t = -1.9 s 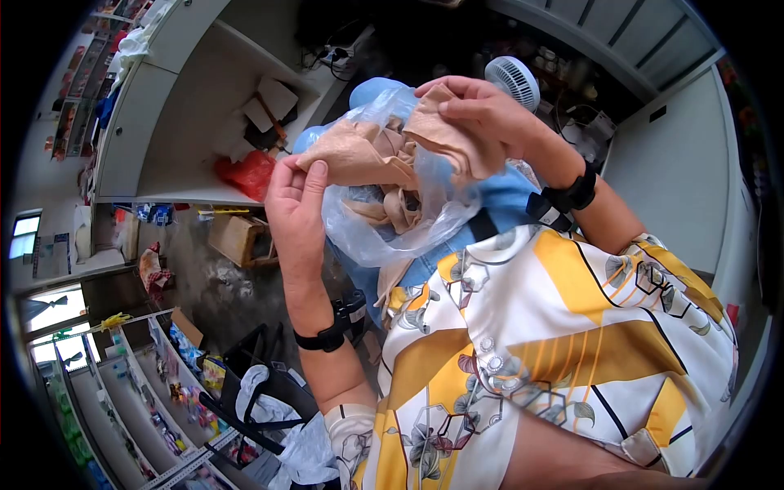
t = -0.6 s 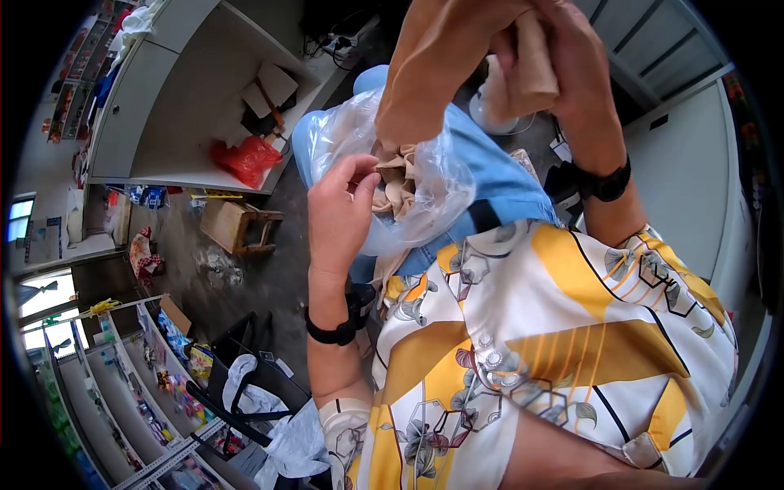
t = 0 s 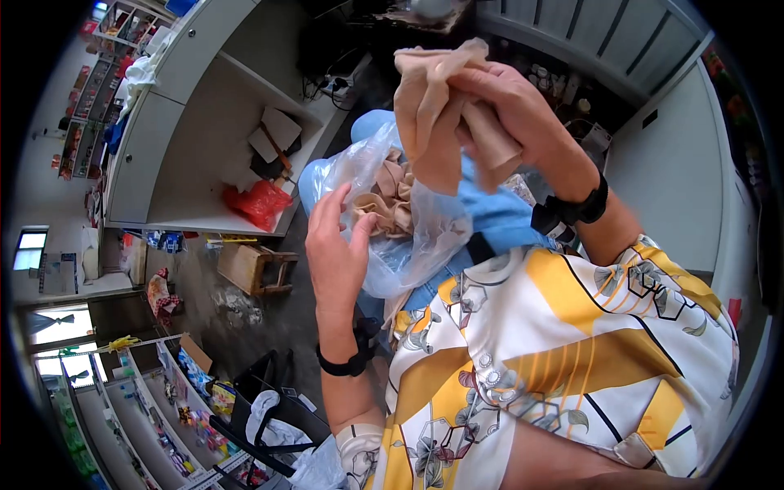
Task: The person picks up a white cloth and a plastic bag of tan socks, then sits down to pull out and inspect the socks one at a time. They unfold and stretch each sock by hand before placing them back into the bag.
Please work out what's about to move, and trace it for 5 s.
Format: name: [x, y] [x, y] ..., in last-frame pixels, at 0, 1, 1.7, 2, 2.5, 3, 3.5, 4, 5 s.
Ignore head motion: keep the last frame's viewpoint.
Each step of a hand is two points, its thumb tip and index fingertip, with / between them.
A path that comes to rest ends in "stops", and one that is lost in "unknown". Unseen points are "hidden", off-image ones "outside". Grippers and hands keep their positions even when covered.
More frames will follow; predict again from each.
clear plastic bag of tan socks: [390, 214] [422, 226] [422, 226] [422, 226] [422, 226] [422, 226] [422, 226] [387, 210] [393, 216]
bunch of tan socks: [484, 135] [431, 155] [411, 215] [394, 222] [451, 115] [757, 204] [747, 241] stops
textured tan sock: [370, 211] [265, 222] [378, 201] [386, 182] [465, 113] hidden hidden hidden hidden
left hand: [377, 219]/[347, 183] [237, 231]/[246, 202] [338, 154]/[327, 113] [358, 160]/[340, 127] [342, 226]/[323, 196] [351, 248]/[343, 217] [359, 234]/[353, 206] [378, 237]/[374, 204] [392, 232]/[396, 222]
right hand: [457, 70]/[436, 88] [428, 109]/[410, 115] [387, 137]/[363, 149] [397, 129]/[370, 149] [488, 89]/[468, 72] unknown

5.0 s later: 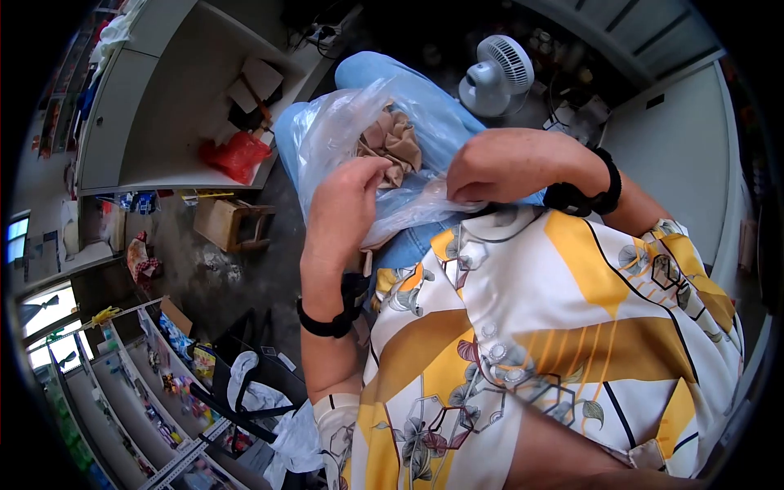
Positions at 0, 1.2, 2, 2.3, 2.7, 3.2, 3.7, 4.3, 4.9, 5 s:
clear plastic bag of tan socks: [380, 159] [365, 138] stops
tan sock: hidden [397, 109] [354, 146] [359, 131] [412, 170] [411, 181] [411, 181] [408, 176] [418, 152] [414, 153]
tan sock: hidden hidden hidden hidden hidden hidden [372, 109] [328, 123] [262, 168] [281, 170]
left hand: [377, 179]/[383, 167] [397, 147]/[389, 119] [255, 173]/[276, 163] [259, 175]/[281, 166] [321, 195]/[336, 191] [348, 157]/[340, 147] [393, 128]/[383, 120] [304, 124]/[308, 117] [229, 158]/[241, 145] [243, 151]/[260, 140]
right hand: [467, 198]/[464, 194] [400, 51]/[389, 63] [417, 97]/[408, 86] [428, 63]/[418, 46] [466, 109]/[453, 81] [418, 110]/[403, 100] [451, 104]/[429, 92] [417, 115]/[425, 106] [471, 95]/[476, 95] [487, 89]/[490, 88]

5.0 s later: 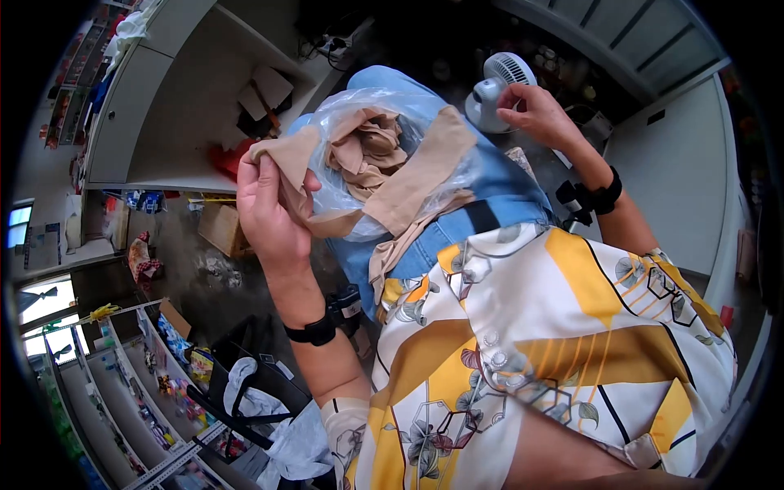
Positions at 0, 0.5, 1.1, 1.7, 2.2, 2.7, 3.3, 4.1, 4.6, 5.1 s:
tan sock: [423, 171] [423, 171] [423, 171] [425, 176] [426, 165] [412, 160] [459, 255] [422, 169] [463, 126] [463, 126]
tan sock: [296, 178] [436, 159] [480, 182] [424, 172] [427, 160] [416, 156] [460, 252] [423, 167] [463, 124] [463, 124]
tan sock: [398, 245] [398, 245] [398, 245] [398, 245] [398, 245] [398, 245] [398, 245] [398, 245] [409, 232] [390, 240]
tan sock: hidden hidden hidden hidden hidden hidden hidden hidden [414, 230] [392, 247]
left hand: [261, 156]/[278, 147] [402, 139]/[399, 121] [409, 243]/[413, 236] [383, 211]/[371, 200] [377, 211]/[368, 212] [333, 185]/[331, 180] [381, 285]/[378, 275] [360, 201]/[356, 200] [390, 262]/[380, 247] [353, 224]/[359, 211]
right hand: [494, 108]/[497, 106] [420, 112]/[408, 129] [503, 123]/[492, 125] [450, 113]/[450, 111] [459, 124]/[470, 119] [465, 104]/[452, 101] [519, 174]/[513, 172] [474, 117]/[466, 98] [462, 193]/[454, 184] [421, 232]/[402, 224]

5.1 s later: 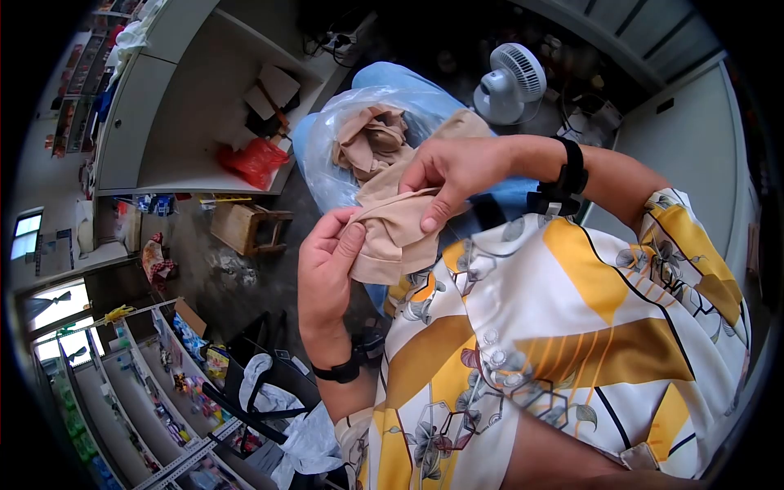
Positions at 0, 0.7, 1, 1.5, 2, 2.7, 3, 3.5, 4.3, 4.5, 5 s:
tan sock: [394, 239] [383, 207] [372, 272] [368, 274] [385, 274] [345, 212] [333, 220] [285, 205] [362, 164] stops
tan sock: [398, 245] [394, 212] [392, 204] [398, 199] [394, 194] [371, 210] [361, 214] [298, 207] [368, 166] stops
left hand: [359, 224]/[365, 210] [336, 216]/[320, 198] [318, 281]/[303, 266] [337, 285]/[313, 274] [364, 264]/[351, 252] [318, 180]/[298, 181] [301, 178]/[281, 181] [184, 213]/[173, 212] [315, 196]/[294, 187] [319, 194]/[297, 185] [322, 195]/[310, 189]
right hand: [426, 230]/[408, 221] [433, 184]/[436, 196] [441, 203]/[448, 209] [393, 195]/[411, 174] [378, 196]/[384, 182] [340, 195]/[327, 197] [330, 166]/[325, 189] [408, 185]/[394, 177] [419, 112]/[412, 103] [419, 117]/[413, 110] [419, 127]/[418, 120]

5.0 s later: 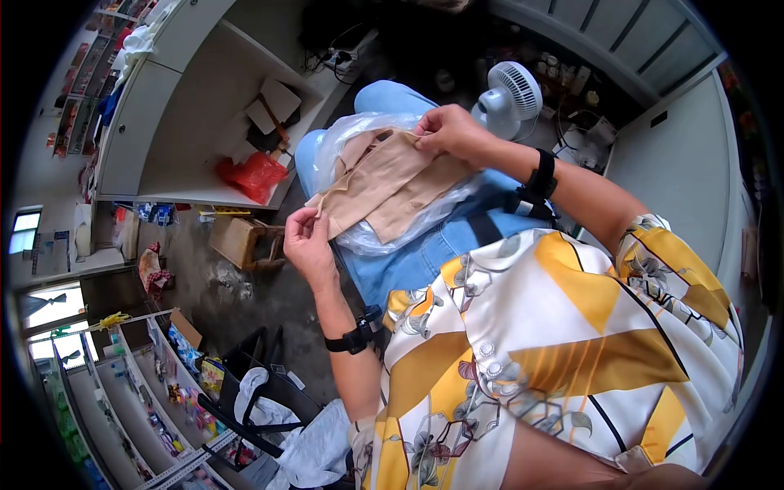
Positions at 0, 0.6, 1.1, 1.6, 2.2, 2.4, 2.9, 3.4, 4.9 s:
tan sock: [370, 181] [362, 182] [340, 191] [364, 215] [368, 207] [366, 215] [355, 209] [357, 183] [321, 228]
tan sock: [372, 184] [366, 188] [344, 193] [369, 216] [371, 210] [369, 218] [360, 212] [360, 186] [324, 231]
left hand: [325, 212]/[314, 205] [302, 214]/[296, 206] [293, 200]/[266, 178] [317, 187]/[302, 172] [317, 195]/[309, 185] [314, 195]/[298, 180] [297, 202]/[274, 183] [300, 199]/[277, 189] [301, 239]/[283, 221]
right hand: [420, 146]/[418, 140] [430, 129]/[426, 125] [402, 143]/[393, 124] [332, 198]/[322, 198] [331, 174]/[342, 194] [334, 186]/[334, 193] [336, 175]/[321, 178] [342, 120]/[336, 144] [312, 182]/[305, 209]

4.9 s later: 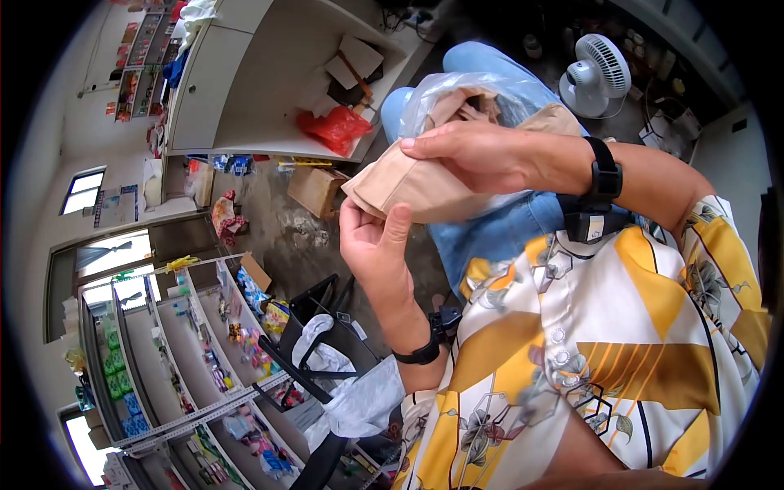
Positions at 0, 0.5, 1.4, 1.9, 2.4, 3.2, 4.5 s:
tan sock: [410, 190] [424, 187] [428, 166] [445, 174] [441, 219] [452, 139] [522, 78]
tan sock: [413, 192] [426, 190] [430, 168] [447, 176] [443, 221] [454, 141] [523, 86]
left hand: [389, 200]/[370, 180] [382, 195]/[394, 192] [458, 209]/[450, 197] [388, 226]/[380, 209] [343, 242]/[355, 227] [336, 159]/[351, 158] [492, 97]/[485, 70]
right hand: [403, 142]/[394, 169] [408, 149]/[395, 161] [425, 110]/[409, 124] [499, 117]/[481, 110] [501, 166]/[484, 171] [511, 89]/[493, 93] [554, 83]/[557, 75]

